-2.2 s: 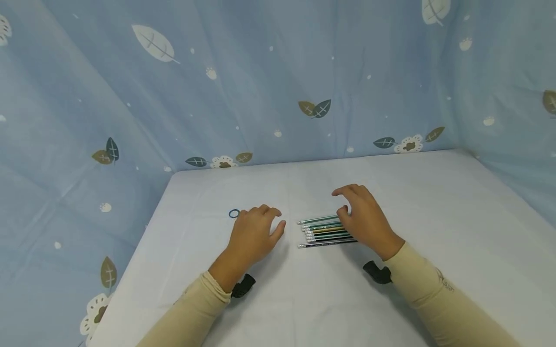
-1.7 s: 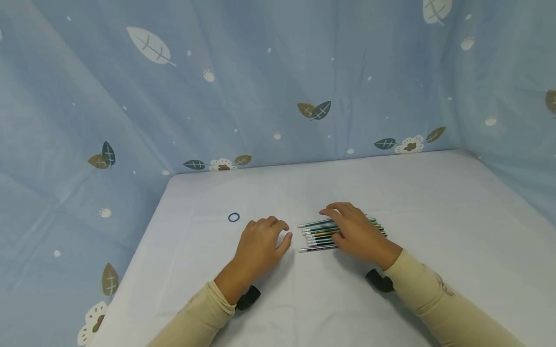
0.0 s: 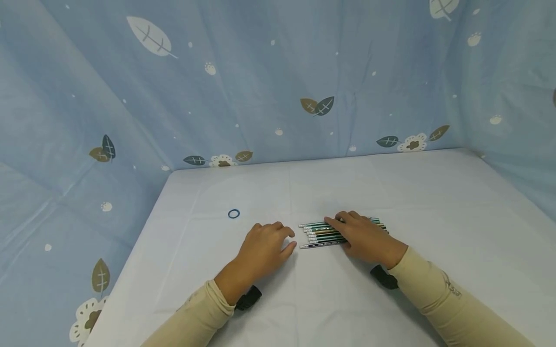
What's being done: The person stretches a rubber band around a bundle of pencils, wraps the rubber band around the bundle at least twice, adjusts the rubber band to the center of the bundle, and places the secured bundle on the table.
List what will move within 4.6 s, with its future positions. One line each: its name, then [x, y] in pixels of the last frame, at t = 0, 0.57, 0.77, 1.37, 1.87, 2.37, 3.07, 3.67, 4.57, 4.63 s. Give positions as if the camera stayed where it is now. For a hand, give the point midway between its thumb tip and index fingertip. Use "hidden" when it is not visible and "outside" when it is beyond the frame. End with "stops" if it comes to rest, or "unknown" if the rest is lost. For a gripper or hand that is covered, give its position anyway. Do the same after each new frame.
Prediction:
left hand: [292, 243] [300, 258] stops

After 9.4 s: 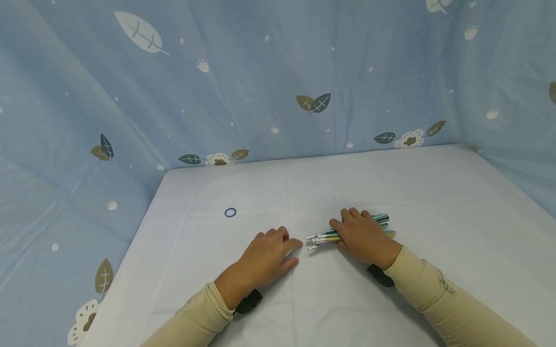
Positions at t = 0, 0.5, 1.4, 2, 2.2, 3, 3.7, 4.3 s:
bundle of pencils: [349, 233] [351, 230] [351, 225] [344, 220] [345, 220] [343, 229] [341, 230] [338, 234]
left hand: [298, 256] [298, 255] [298, 254] [298, 253] [296, 244] [305, 236] [301, 233] [301, 238]
right hand: [337, 236] [337, 235] [340, 225] [335, 220] [335, 220] [331, 230] stops

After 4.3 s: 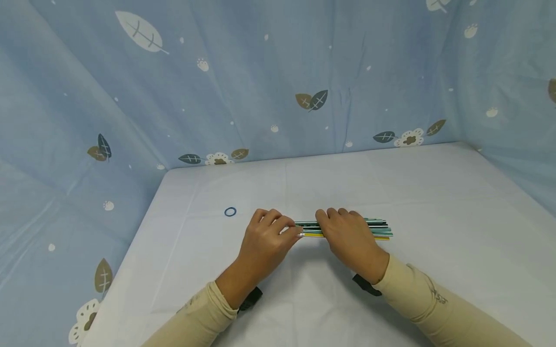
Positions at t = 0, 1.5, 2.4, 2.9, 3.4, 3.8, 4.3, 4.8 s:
left hand: [299, 233] [293, 228] [287, 205] [275, 198] [279, 199] [281, 200] [283, 202] [284, 204]

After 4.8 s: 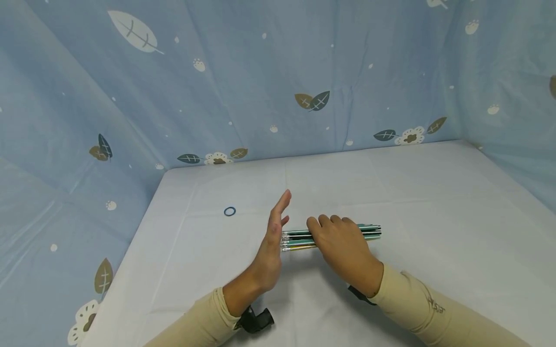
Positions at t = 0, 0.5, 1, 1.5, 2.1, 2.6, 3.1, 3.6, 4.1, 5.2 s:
bundle of pencils: [330, 236] [330, 235] [332, 232] [330, 234] [327, 232] [322, 227] [321, 227] [322, 232] stops
left hand: [281, 206] [279, 205] [294, 222] [295, 226] [292, 224] [286, 219] [284, 216] [276, 208] [280, 208] [284, 208]
right hand: [322, 234] [323, 233] [325, 229] [323, 231] [320, 230] [322, 223] [324, 225] [324, 230] stops

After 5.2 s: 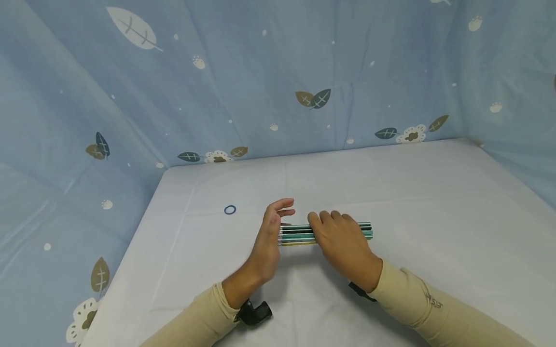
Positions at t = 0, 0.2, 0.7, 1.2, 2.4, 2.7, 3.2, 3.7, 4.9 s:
blue rubber band: [230, 209] [230, 209] [230, 209] [230, 209] [233, 209] [236, 207] [237, 206] [245, 211] [286, 221]
left hand: [284, 207] [277, 201] [247, 187] [232, 203] [227, 212] [230, 207] [232, 201] [241, 203] [281, 222]

